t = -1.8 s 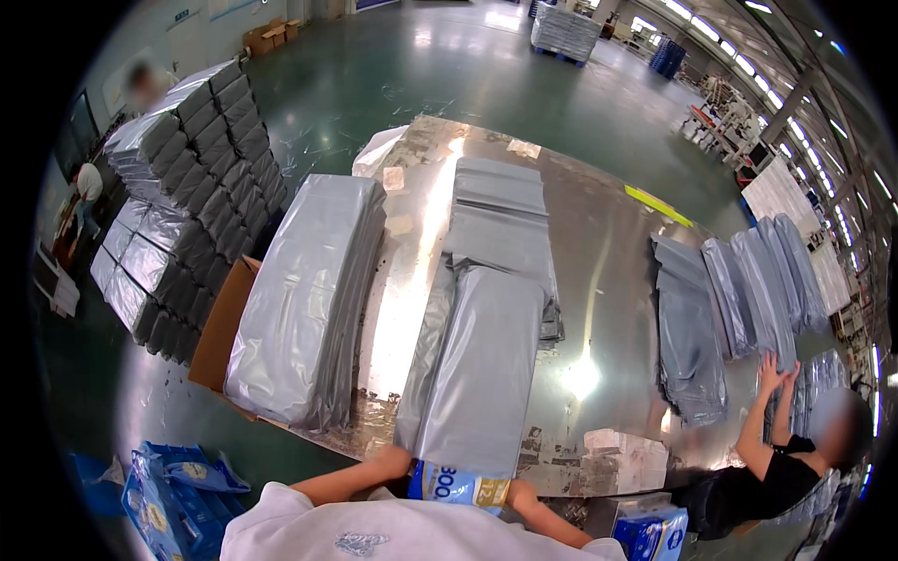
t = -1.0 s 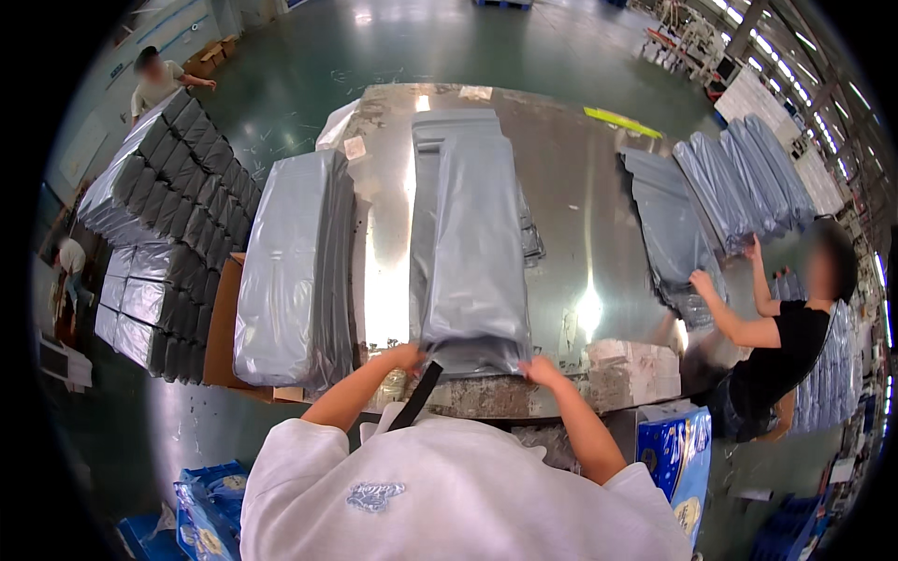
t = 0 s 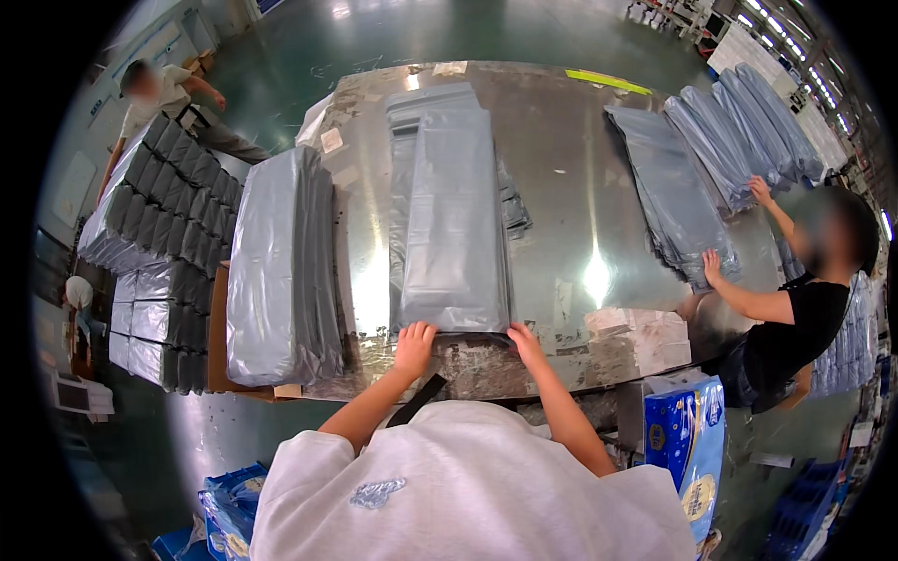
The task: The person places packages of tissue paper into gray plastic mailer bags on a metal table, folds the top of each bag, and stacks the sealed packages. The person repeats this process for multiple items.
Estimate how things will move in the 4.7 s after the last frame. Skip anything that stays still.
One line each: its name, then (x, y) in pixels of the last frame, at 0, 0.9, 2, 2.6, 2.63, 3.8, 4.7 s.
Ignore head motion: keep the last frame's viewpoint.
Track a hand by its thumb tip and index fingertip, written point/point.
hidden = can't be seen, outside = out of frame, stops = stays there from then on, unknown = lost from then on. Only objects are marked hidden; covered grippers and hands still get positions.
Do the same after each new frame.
gray plastic mailer bag: (455, 227) (451, 226) (455, 232) (458, 231) (460, 231) (450, 226) (456, 209)
left hand: (432, 344)/(436, 333) (500, 353)/(501, 343) (372, 391)/(370, 391) (278, 404)/(272, 400) (288, 405)/(281, 399) (402, 350)/(400, 347) (407, 286)/(406, 281)
right hand: (509, 333)/(510, 324) (498, 356)/(490, 356) (513, 343)/(510, 344) (518, 342)/(512, 345) (522, 342)/(515, 345) (512, 346)/(480, 330) (512, 286)/(512, 291)

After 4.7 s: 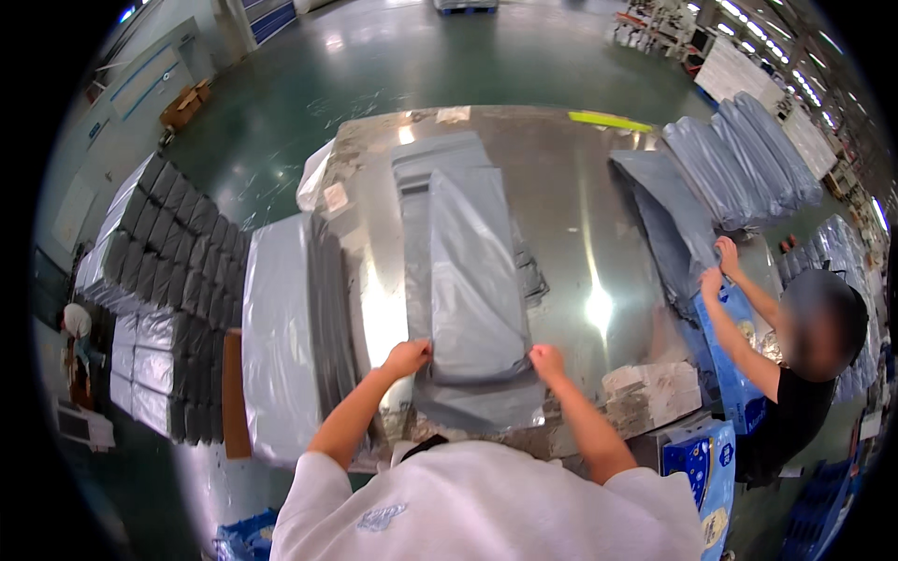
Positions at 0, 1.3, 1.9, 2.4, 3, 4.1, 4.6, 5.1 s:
gray plastic mailer bag: (476, 278) (458, 279) (257, 327) (255, 343) (283, 296) (307, 182) stops
gray plastic mailer bag: (477, 407) (477, 407) (477, 407) (477, 407) (477, 407) (464, 294) (451, 200) (460, 217)
blue tissue paper package: (704, 484) (704, 484) (704, 484) (704, 484) (704, 484) (704, 484) (704, 484) (671, 389)
left hand: (429, 359)/(428, 353) (412, 314)/(415, 302) (219, 420)/(232, 404) (246, 456)/(250, 444) (275, 406)/(291, 392) (472, 419)/(479, 400) (478, 295)/(484, 274) (462, 322)/(471, 302)
right hand: (533, 353)/(533, 357) (498, 323)/(485, 325) (297, 419)/(326, 364) (309, 412)/(329, 381) (353, 389)/(361, 390) (469, 213)/(471, 203) (485, 162)/(491, 136) (709, 378)/(723, 378)

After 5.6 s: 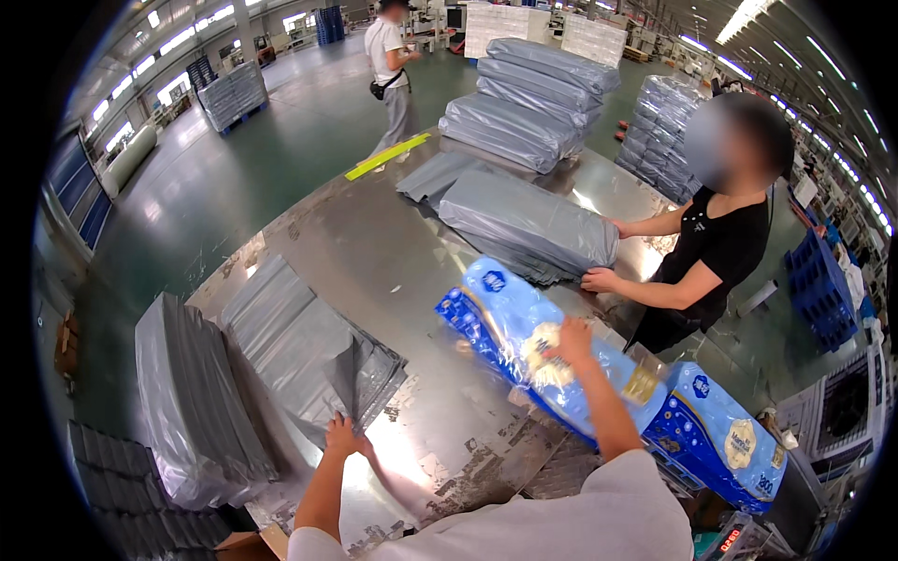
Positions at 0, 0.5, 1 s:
gray plastic mailer bag: (302, 353) (299, 363) (295, 371)
blue tissue paper package: (547, 353) (485, 381) (441, 359)
left hand: (365, 440)/(350, 415) (379, 440)/(366, 410) (386, 438)/(370, 411)
right hand: (548, 356)/(569, 325) (469, 405)/(467, 350) (432, 362)/(430, 320)

